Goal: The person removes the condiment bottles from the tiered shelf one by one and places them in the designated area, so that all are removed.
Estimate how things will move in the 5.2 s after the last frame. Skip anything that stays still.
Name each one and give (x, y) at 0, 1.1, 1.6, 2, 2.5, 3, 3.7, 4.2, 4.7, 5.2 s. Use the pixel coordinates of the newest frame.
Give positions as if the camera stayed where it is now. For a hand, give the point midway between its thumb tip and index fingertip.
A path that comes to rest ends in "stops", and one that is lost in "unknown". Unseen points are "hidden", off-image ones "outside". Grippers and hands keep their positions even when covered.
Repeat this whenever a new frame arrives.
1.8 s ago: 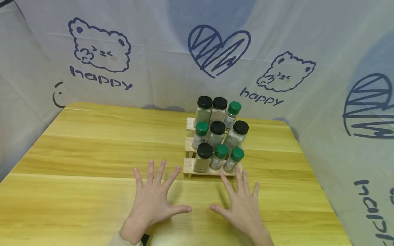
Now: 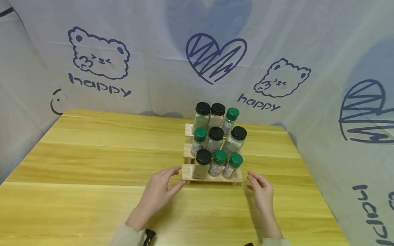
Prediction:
black-capped jar of brown spice: (201, 165) (201, 165) (202, 164) (202, 164) (200, 164) (196, 164) (182, 161) (171, 152) (171, 148) (174, 142)
left hand: (183, 172) (195, 163) (199, 160) (200, 160) (200, 161) (194, 161) (181, 157) (170, 149) (171, 144) (173, 138)
right hand: (244, 171) (234, 168) stops

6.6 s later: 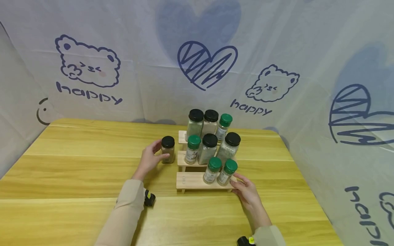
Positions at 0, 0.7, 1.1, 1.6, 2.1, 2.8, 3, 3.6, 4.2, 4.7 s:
left hand: (166, 145) (161, 151) (160, 154) (168, 156) (178, 159) (197, 163) (202, 163) (212, 162) (214, 163) (209, 164)

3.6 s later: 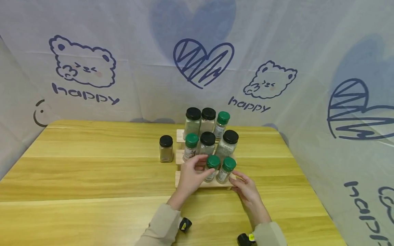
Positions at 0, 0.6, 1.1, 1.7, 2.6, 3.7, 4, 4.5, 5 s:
small green-capped spice bottle: (211, 169) (211, 169) (207, 170) (195, 172) (171, 165) (153, 154) (153, 152) stops
left hand: (210, 160) (212, 161) (207, 162) (195, 164) (172, 158) (154, 147) (155, 145) stops

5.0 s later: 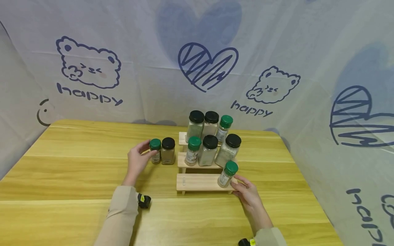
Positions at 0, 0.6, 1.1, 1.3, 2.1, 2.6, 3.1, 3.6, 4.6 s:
left hand: (155, 144) (151, 148) (154, 149) (158, 151) (183, 160) (201, 165) (215, 163) (223, 163) (228, 168)

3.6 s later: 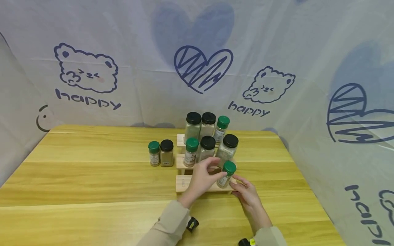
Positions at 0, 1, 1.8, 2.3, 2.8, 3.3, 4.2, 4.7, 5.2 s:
small green-capped spice bottle: (226, 175) (226, 176) (216, 179) (210, 182) (203, 183) (190, 179) (168, 170) (154, 166) (142, 157)
left hand: (222, 164) (227, 169) (218, 169) (211, 172) (203, 174) (191, 170) (168, 162) (154, 158) (143, 151)

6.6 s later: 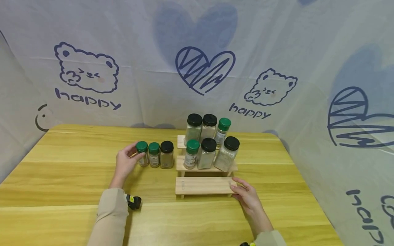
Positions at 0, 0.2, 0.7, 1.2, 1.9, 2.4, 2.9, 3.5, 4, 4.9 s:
green-capped bottle with red-marked label: (191, 154) (191, 154) (191, 154) (191, 154) (191, 154) (191, 154) (191, 154) (191, 154) (191, 155) (181, 152)
left hand: (144, 146) (144, 147) (141, 148) (139, 150) (150, 150) (166, 149) (182, 149) (192, 143) (194, 144) (181, 142)

